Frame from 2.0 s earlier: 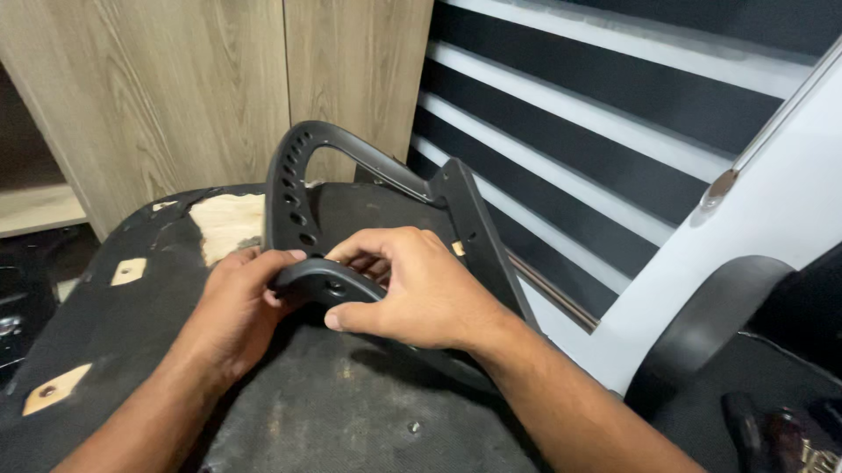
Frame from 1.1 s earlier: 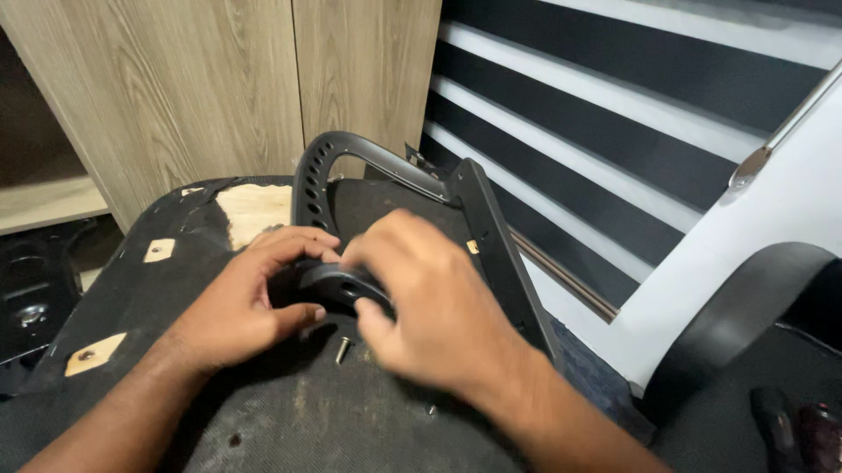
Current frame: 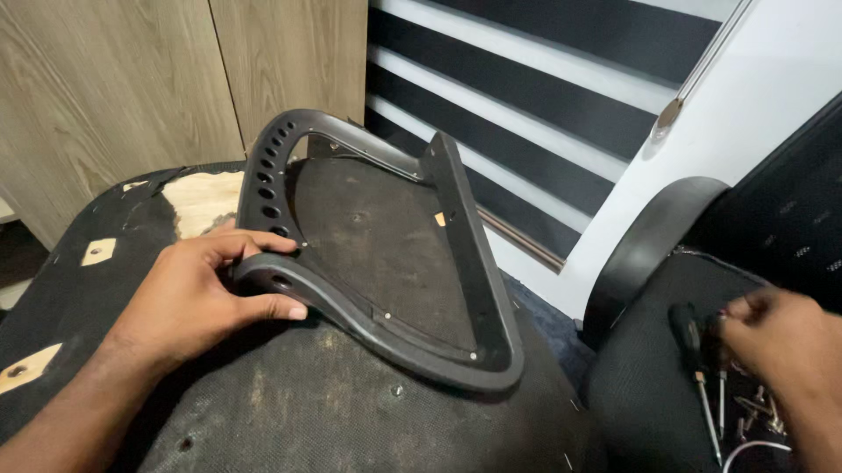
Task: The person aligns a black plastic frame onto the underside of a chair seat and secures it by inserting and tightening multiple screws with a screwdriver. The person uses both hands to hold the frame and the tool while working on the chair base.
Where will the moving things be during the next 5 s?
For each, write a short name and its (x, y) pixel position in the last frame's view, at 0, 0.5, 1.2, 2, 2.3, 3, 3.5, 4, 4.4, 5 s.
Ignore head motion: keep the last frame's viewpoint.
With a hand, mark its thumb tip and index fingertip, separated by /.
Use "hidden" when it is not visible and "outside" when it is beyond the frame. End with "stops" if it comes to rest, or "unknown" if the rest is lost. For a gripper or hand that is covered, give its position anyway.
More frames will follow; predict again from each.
black plastic armrest frame: (460, 230) (459, 229) (649, 102) (477, 231) (469, 208) (358, 120) (194, 194) outside (56, 213) (114, 254)
left hand: (295, 318)/(288, 265) (297, 328)/(274, 298) (394, 331)/(389, 263) (413, 352)/(408, 326) (416, 347)/(413, 324) (325, 217)/(284, 113) (207, 252)/(142, 184) (56, 150)/outside (92, 233)/(6, 264) (127, 304)/(63, 286)
right hand: (735, 308)/(743, 309) (649, 300)/(661, 304) (681, 237)/(663, 166) (494, 279)/(493, 239) (484, 245)/(490, 203) (441, 183)/(407, 106) (315, 182)/(252, 143) (313, 267)/(319, 203) (322, 268)/(335, 229) (331, 273)/(342, 238)

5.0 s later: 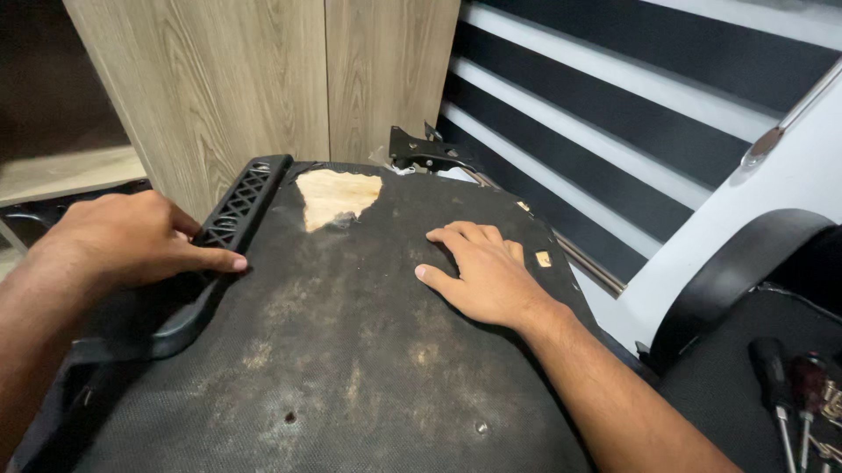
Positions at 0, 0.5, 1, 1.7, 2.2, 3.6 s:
black plastic armrest frame: (226, 226) (223, 225) (235, 230) (249, 223) (252, 219) (256, 216)
worn black chair seat: (375, 322) (382, 321) (402, 328) stops
left hand: (235, 274)/(181, 249) (228, 235)/(235, 228) (243, 249)/(215, 207) (204, 362)/(228, 228) (202, 351)/(229, 230) (212, 340)/(229, 230)
right hand: (423, 273)/(431, 238) (496, 248)/(540, 219) (518, 249)/(566, 230) (522, 258)/(569, 244) stops

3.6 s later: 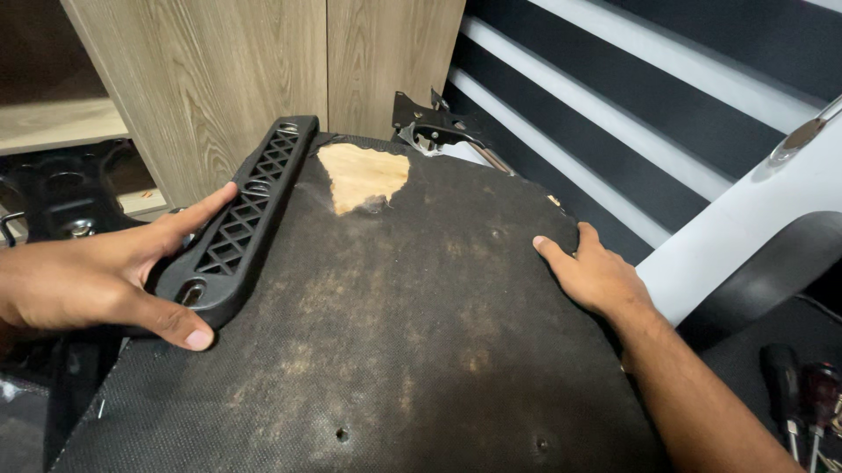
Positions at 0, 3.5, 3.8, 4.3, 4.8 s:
black plastic armrest frame: (255, 192) hidden (241, 183) (242, 190) (260, 182)
metal screw: hidden (832, 430) (743, 411) (533, 365) (176, 287)
right hand: (542, 243)/(586, 229) (836, 439)/outside (757, 303)/(763, 293) (323, 238)/(315, 199) (182, 270)/(168, 250)

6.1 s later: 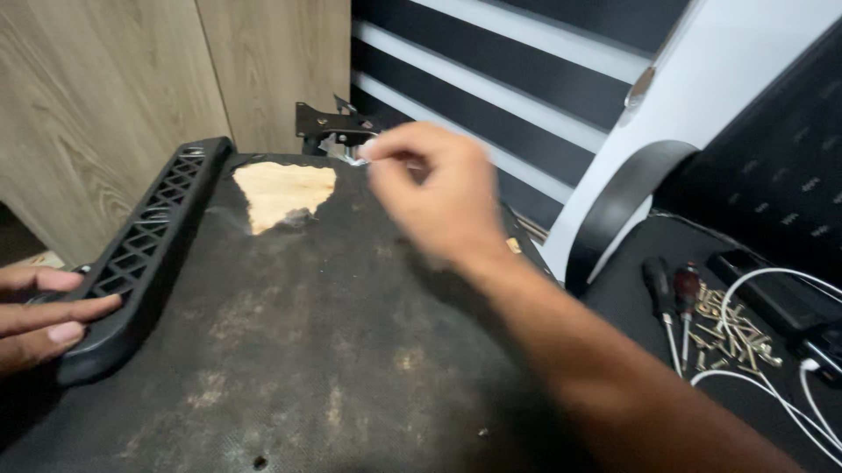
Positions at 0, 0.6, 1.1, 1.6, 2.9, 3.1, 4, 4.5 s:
black plastic armrest frame: (151, 221) (159, 209) (151, 217) (140, 213) (142, 230) (150, 224) (145, 259) (153, 229)
black-handled screwdriver: (663, 302) (653, 276) (680, 232) (151, 83) (8, 120) outside outside outside
metal screw: hidden (87, 310) (83, 313) (76, 319) (95, 323) (95, 326) (96, 311) (93, 310)
left hand: (74, 336)/(108, 318) (75, 314)/(82, 298) (81, 315)/(81, 300) (74, 341)/(70, 305) (69, 309)/(94, 303) (75, 314)/(98, 306) (82, 324)/(99, 309) (82, 317)/(94, 304)
right hand: (379, 160)/(367, 152) (643, 285)/(675, 268) (660, 217)/(695, 187) (157, 16)/outside (24, 103)/outside (12, 105)/outside outside outside

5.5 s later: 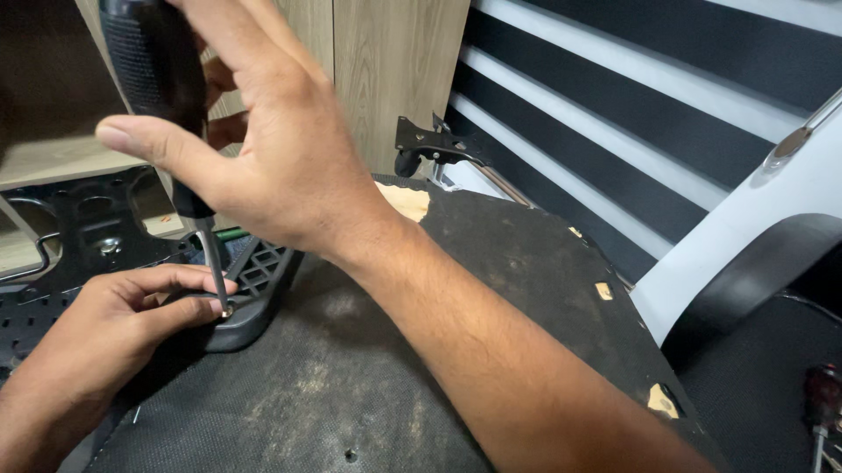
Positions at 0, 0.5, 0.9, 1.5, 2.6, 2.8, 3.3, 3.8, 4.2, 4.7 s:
black plastic armrest frame: (263, 256) (261, 273) (268, 254) (263, 276) (273, 266) stops
black-handled screwdriver: (182, 164) (159, 171) (191, 161) (181, 155) (179, 160) (174, 164) (177, 155) (178, 159) (189, 170) (179, 176)
metal screw: (226, 313) (231, 312) (229, 312) hidden (240, 312) stops
left hand: (215, 301)/(224, 293) (216, 295)/(224, 295) (219, 289)/(229, 289) (222, 309)/(222, 283) (203, 232)/(198, 216) (205, 239)/(209, 213) (188, 213)/(211, 186) (193, 216)/(205, 179) (204, 230)/(212, 189) (188, 237)/(202, 198)
right hand: (128, 136)/outside (121, 139)/outside (121, 135)/outside (142, 124)/outside (158, 127)/outside (163, 126)/outside (158, 125)/outside (150, 125)/outside (146, 125)/outside (144, 129)/outside

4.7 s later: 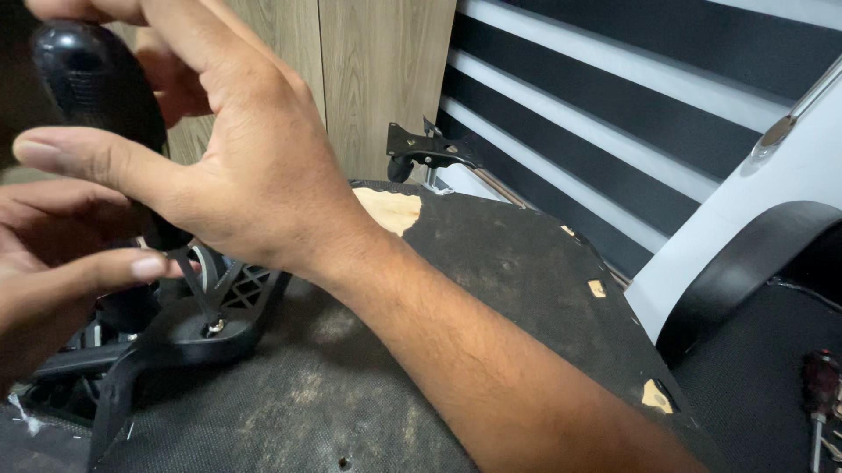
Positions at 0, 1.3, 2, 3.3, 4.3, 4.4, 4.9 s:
black-handled screwdriver: (147, 197) (145, 194) (132, 190) (117, 195) (140, 190) stops
left hand: (164, 257)/(178, 218) (160, 249)/(170, 202) (152, 244)/(176, 209) (124, 235)/(153, 198) (154, 244)/(171, 208) (145, 243)/(168, 207) (177, 267)/(192, 243)
right hand: (100, 153)/(117, 13) (89, 149)/(101, 13) (84, 153)/(93, 20) (76, 155)/(79, 25) (73, 155)/(70, 30) stops

